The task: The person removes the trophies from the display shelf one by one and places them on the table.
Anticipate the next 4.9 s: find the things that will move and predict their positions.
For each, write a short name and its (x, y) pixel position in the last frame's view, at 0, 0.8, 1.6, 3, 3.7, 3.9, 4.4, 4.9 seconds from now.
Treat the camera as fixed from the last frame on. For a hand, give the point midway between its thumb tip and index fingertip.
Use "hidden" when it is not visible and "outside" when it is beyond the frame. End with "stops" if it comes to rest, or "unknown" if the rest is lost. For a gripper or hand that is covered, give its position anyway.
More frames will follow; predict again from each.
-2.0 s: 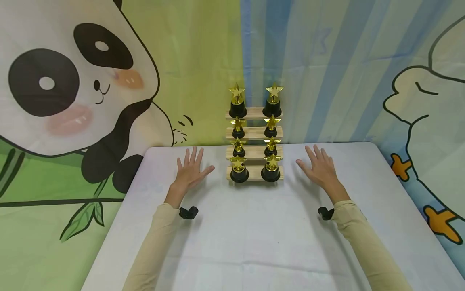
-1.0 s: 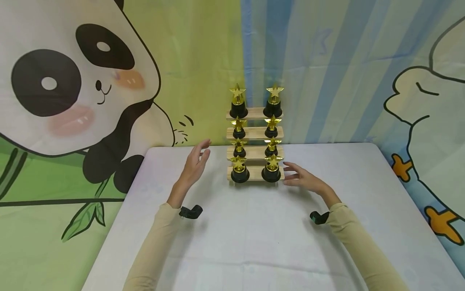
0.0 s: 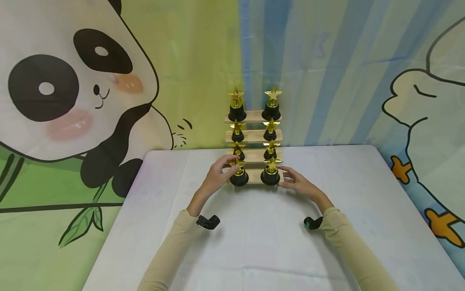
large gold star trophy: (239, 174) (239, 174) (238, 185) (254, 195) (276, 198) (277, 200) (278, 204) (278, 205)
left hand: (237, 163) (237, 163) (235, 175) (253, 184) (277, 189) (279, 191) (280, 196) (280, 198)

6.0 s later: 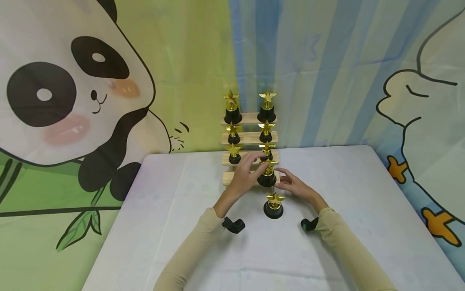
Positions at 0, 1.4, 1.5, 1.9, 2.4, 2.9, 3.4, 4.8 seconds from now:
large gold star trophy: (268, 175) (264, 177) (262, 177) (252, 176) (250, 178) (247, 187) (249, 194) (248, 207)
left hand: (265, 161) (264, 164) (262, 164) (252, 164) (249, 166) (247, 177) (248, 183) (249, 197)

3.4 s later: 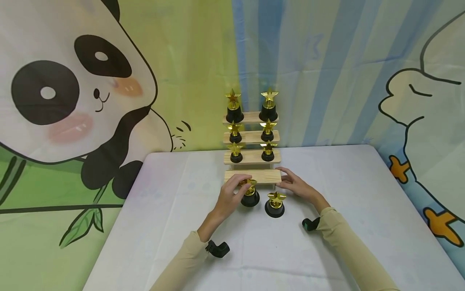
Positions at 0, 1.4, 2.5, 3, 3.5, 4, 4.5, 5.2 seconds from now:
large gold star trophy: (250, 193) (250, 206) stops
left hand: (250, 182) (250, 196) (250, 201) (250, 201) (249, 199) (242, 190) (233, 173) (235, 141)

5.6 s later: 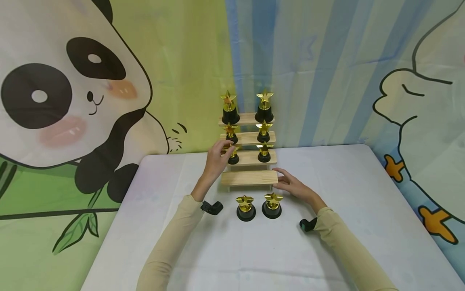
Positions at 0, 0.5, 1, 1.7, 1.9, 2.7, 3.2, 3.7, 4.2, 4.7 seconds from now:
small gold star trophy: (232, 155) (233, 156) (226, 156) (223, 166) (222, 171) (219, 188) (221, 201) (222, 204) (223, 209) (224, 209)
left hand: (232, 145) (232, 145) (224, 145) (221, 156) (220, 161) (219, 180) (220, 192) (221, 195) (221, 202) (223, 205)

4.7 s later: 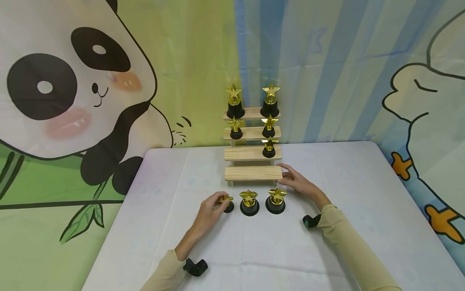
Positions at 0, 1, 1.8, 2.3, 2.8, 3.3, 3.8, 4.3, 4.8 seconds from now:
small gold star trophy: (269, 148) (269, 148) (269, 149) (269, 149) (268, 149) (257, 149) (242, 150) (239, 157) (231, 166)
left hand: (227, 200) (242, 144) (269, 137) (271, 139) (269, 140) (257, 139) (242, 140) (237, 149) (228, 158)

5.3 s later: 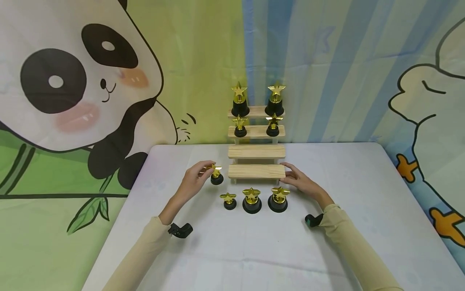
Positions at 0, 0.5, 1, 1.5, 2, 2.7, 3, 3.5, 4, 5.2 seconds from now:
small gold star trophy: (217, 175) (214, 181) (211, 194) (210, 196) (211, 199) stops
left hand: (213, 167) (211, 174) (207, 186) (207, 190) (208, 194) (208, 196) (208, 196) (208, 196) (202, 186) (235, 114)

